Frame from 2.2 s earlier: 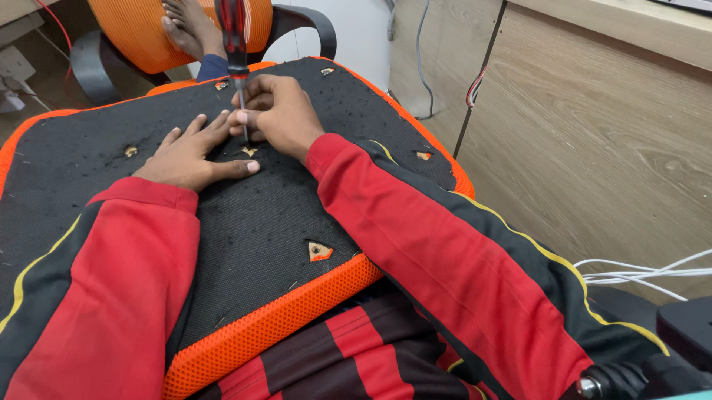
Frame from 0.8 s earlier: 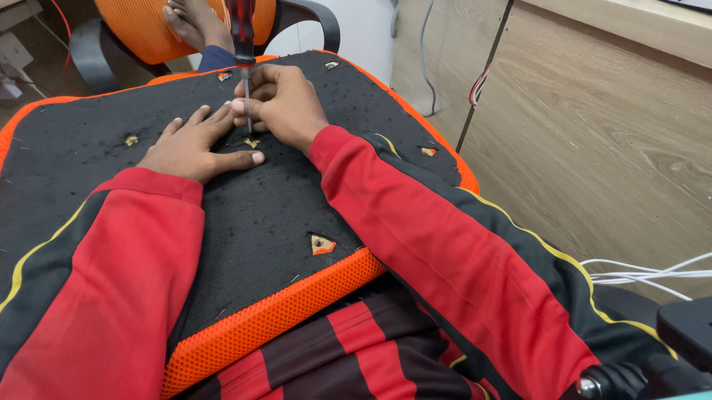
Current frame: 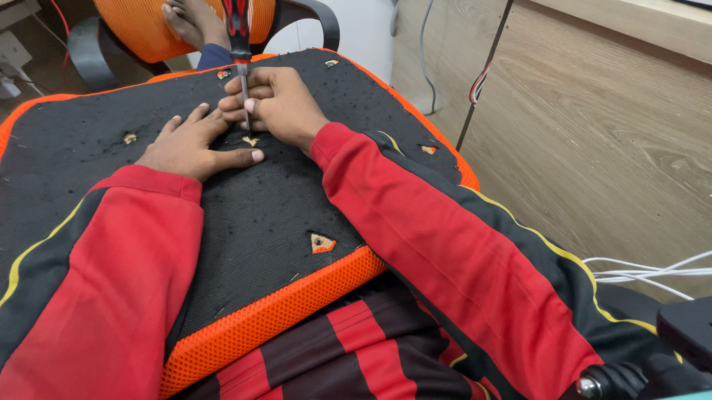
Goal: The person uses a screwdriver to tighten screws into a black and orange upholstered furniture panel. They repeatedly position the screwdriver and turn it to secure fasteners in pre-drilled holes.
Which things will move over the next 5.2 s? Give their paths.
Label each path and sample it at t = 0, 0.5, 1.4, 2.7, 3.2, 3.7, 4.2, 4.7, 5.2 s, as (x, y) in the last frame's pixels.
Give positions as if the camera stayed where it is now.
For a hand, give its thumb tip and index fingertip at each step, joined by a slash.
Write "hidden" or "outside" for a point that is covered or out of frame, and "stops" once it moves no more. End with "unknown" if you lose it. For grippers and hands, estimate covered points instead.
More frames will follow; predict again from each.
left hand: (257, 163)/(240, 122) (260, 162)/(241, 109) (260, 162)/(240, 105) (258, 161)/(242, 113) (258, 164)/(242, 123) (259, 164)/(243, 114) stops
right hand: (244, 97)/(226, 87) (244, 101)/(244, 93) (240, 102)/(248, 92) (240, 103)/(240, 93) (243, 99)/(226, 84) (238, 110)/(242, 102) (239, 105)/(240, 92) stops

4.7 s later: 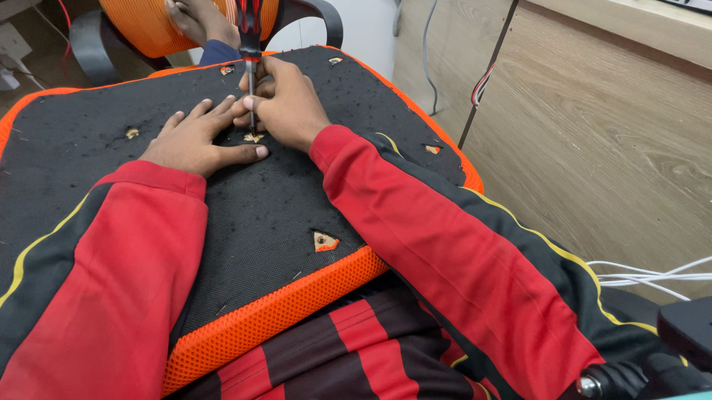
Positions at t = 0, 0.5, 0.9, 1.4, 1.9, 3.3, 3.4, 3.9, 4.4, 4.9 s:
red and black screwdriver: (250, 51) (249, 51) (256, 53) (245, 49) (250, 49) (237, 50) (231, 51) (243, 50) stops
right hand: (249, 96)/(245, 85) (245, 95)/(243, 87) (249, 97)/(246, 90) (246, 90)/(238, 80) (247, 90)/(247, 79) (244, 91)/(226, 80) (240, 95)/(235, 87) (243, 87)/(235, 83) (247, 92)/(242, 84) (243, 88)/(231, 80)

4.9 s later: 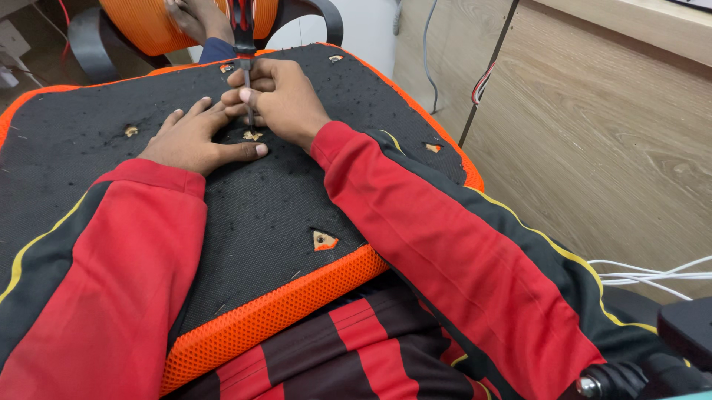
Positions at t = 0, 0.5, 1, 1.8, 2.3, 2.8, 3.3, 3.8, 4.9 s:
right hand: (242, 88)/(230, 80) (243, 97)/(241, 90) (242, 91)/(228, 78) (243, 95)/(243, 88) (241, 91)/(229, 80) (244, 99)/(245, 90) (246, 92)/(235, 85) (238, 90)/(231, 81) (241, 94)/(239, 87)

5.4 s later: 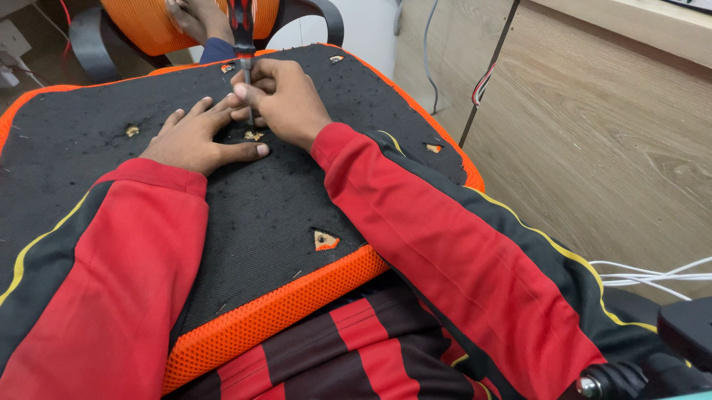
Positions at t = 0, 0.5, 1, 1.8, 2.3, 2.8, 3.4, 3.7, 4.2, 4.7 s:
red and black screwdriver: (244, 49) (239, 49) (229, 51) (243, 49) (238, 50) (239, 50) (249, 49) (240, 49) (251, 50) (250, 49)
right hand: (239, 86)/(235, 83) (242, 98)/(245, 86) (239, 94)/(230, 84) (241, 90)/(240, 85) (245, 98)/(243, 90) (252, 93)/(231, 81) (243, 96)/(245, 91) stops

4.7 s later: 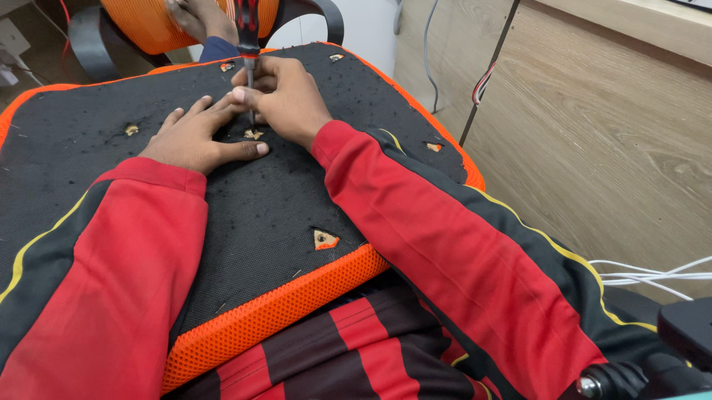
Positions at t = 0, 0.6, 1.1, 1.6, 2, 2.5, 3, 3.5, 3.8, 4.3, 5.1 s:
red and black screwdriver: (249, 49) (243, 49) (240, 49) (245, 47) (232, 50) (236, 49) (237, 49) (251, 76) (194, 133) (193, 97) (258, 55)
left hand: (264, 154)/(245, 104) (264, 156)/(246, 107) (264, 157)/(247, 107) (262, 155)/(245, 110) (261, 156)/(246, 112) (265, 155)/(245, 106) (264, 157)/(246, 108) (264, 151)/(248, 119) (253, 123)/(244, 98) (241, 113)/(244, 104) (247, 132)/(233, 100)
right hand: (239, 92)/(239, 84) (241, 92)/(242, 84) (245, 92)/(238, 84) (240, 85)/(230, 73) (241, 90)/(226, 79) (241, 85)/(229, 79) (249, 93)/(237, 82) (247, 106)/(238, 104) (252, 114)/(239, 113) (208, 130)/(209, 109) (254, 96)/(251, 79)

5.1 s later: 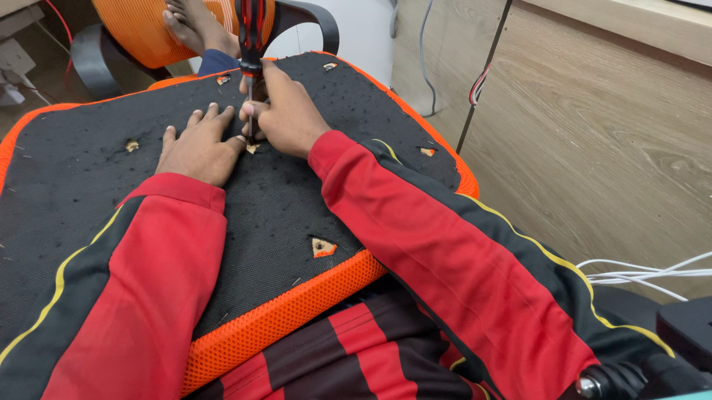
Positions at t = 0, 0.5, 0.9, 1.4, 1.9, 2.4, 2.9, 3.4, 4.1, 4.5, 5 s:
red and black screwdriver: (251, 64) (243, 59) (240, 62) (243, 63) (234, 65) (240, 61) (234, 64) (232, 66) (238, 65) (239, 64) (228, 65)
left hand: (243, 139)/(228, 108) (224, 132)/(209, 107) stops
right hand: (249, 104)/(245, 87) (241, 102)/(232, 92) (236, 106)/(226, 98) (237, 101)/(232, 94) (238, 108)/(233, 102) (236, 104)/(228, 97) (239, 113)/(238, 107) (234, 102)/(221, 96) (241, 107)/(224, 96) (238, 107)/(231, 103) (233, 103)/(221, 95)

